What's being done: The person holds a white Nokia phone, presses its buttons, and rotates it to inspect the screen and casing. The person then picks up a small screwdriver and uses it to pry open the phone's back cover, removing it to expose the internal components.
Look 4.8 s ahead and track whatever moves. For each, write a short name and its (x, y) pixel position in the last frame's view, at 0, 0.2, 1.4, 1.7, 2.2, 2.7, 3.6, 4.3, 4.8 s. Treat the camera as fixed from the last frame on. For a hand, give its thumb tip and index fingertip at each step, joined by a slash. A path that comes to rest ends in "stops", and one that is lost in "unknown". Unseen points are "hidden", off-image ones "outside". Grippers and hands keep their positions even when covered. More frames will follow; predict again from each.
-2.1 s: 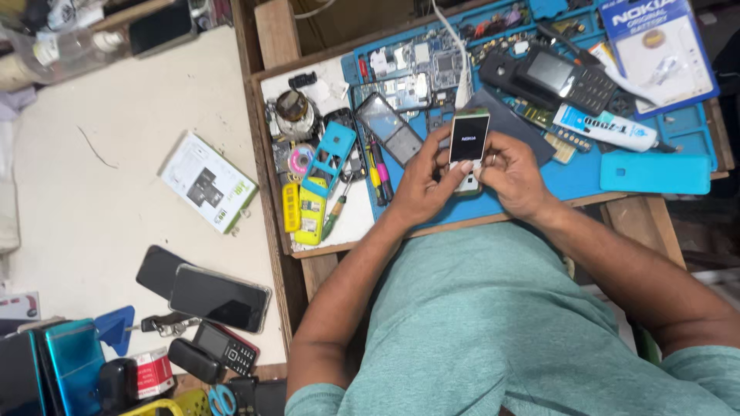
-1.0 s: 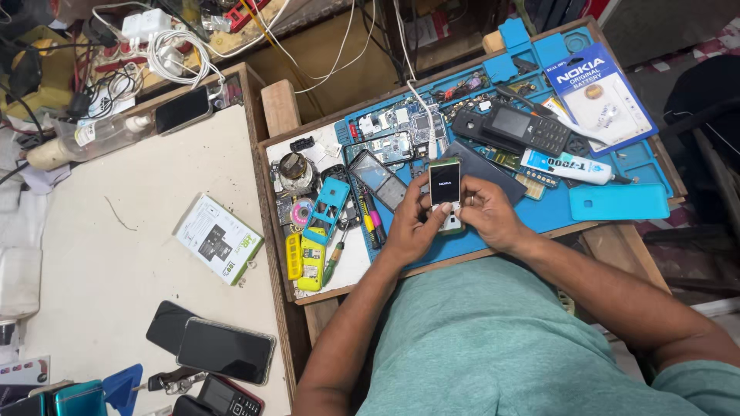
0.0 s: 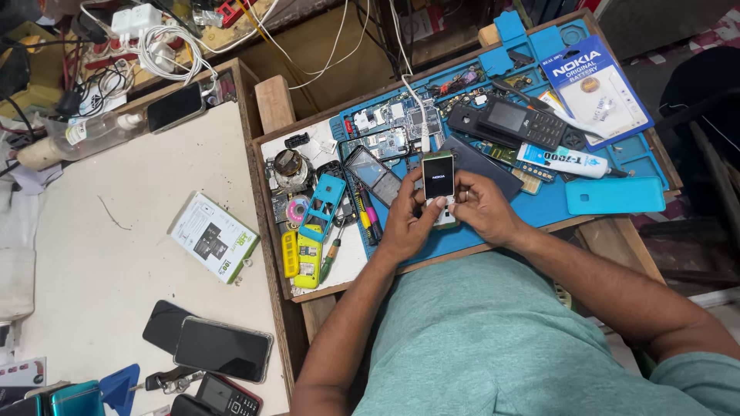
white Nokia phone without casing: (439, 188) (439, 188) (426, 181) (437, 191) (467, 215) (471, 216) (470, 215) (417, 184) (394, 178)
white charging cable: (419, 103) (419, 103) (419, 103) (419, 103) (479, 121) (485, 122) (505, 118) stops
dark blue phone back cover: (482, 165) (482, 165) (482, 165) (482, 165) (482, 165) (482, 165) (482, 165) (453, 175) (465, 154)
left hand: (442, 200)/(429, 167) (442, 200)/(429, 166) (430, 193)/(418, 165) (441, 203)/(430, 171) (465, 226)/(462, 191) (466, 228)/(465, 192) (466, 228)/(467, 192) (419, 194)/(405, 167) (397, 187)/(381, 163)
right hand: (451, 208)/(444, 197) (448, 209)/(442, 195) (464, 194)/(459, 160) (468, 187)/(463, 157) (485, 161)/(474, 165) (481, 164)/(480, 169) (514, 134)/(528, 138) (469, 210)/(467, 174) (479, 178)/(489, 157)

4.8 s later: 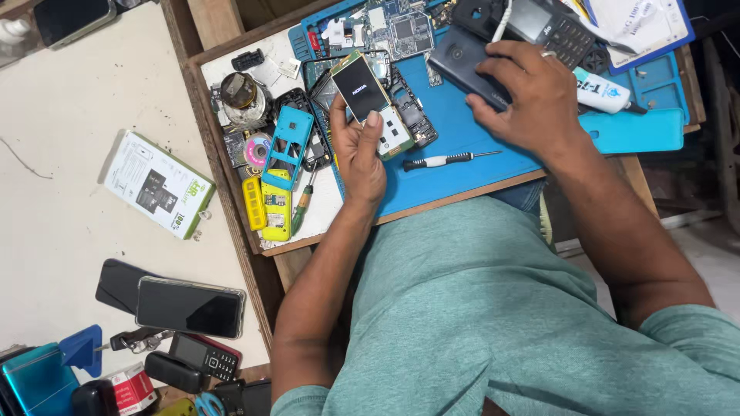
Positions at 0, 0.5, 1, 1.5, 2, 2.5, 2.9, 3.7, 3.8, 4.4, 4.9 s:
white Nokia phone without casing: (370, 104) (373, 103) (446, 144) (459, 156) (473, 167) (426, 132) (271, 92) (277, 93) (279, 95) (302, 94) (298, 96)
dark blue phone back cover: (472, 69) (467, 81) (445, 87) (423, 93) stops
phone body with teal circuit board: (335, 69) (335, 69) (335, 69) (360, 34) (380, 28) (378, 37) stops
black phone inner frame: (413, 112) (413, 112) (413, 112) (413, 112) (413, 112) (413, 112) (404, 101) (417, 141) (417, 144) (455, 82) (421, 145)
left hand: (374, 116)/(353, 85) (376, 113)/(353, 86) (441, 159)/(432, 113) (455, 171)/(452, 127) (468, 185)/(469, 136) (419, 148)/(399, 109) (280, 104)/(251, 77) (283, 105)/(257, 77) (284, 105)/(259, 77) (307, 104)/(283, 77) (304, 106)/(278, 76)
right hand: (472, 101)/(485, 73) (467, 114)/(478, 80) (393, 97)/(372, 46) (401, 53)/outside (418, 55)/(422, 10) (424, 129)/(422, 84) (417, 149)/(420, 99) (451, 155)/(436, 123) (451, 157)/(434, 126) (492, 111)/(499, 72) (459, 160)/(452, 133)

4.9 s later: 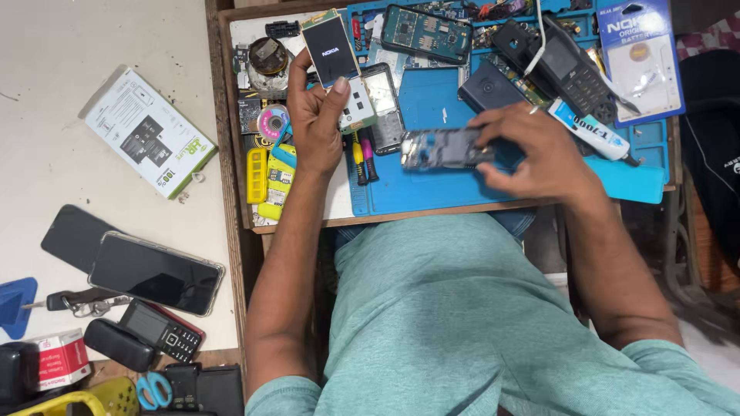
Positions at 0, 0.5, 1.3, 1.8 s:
white Nokia phone without casing: (338, 70) (322, 63) (397, 96) (427, 113)
black phone inner frame: (449, 149) (442, 191) (441, 180) (436, 179)
left hand: (344, 82)/(320, 44) (331, 73)/(300, 42) (402, 113)/(377, 69) (429, 132)/(412, 84)
right hand: (484, 171)/(485, 143) (475, 213)/(473, 190) (468, 198)/(471, 174) (465, 163)/(460, 129)

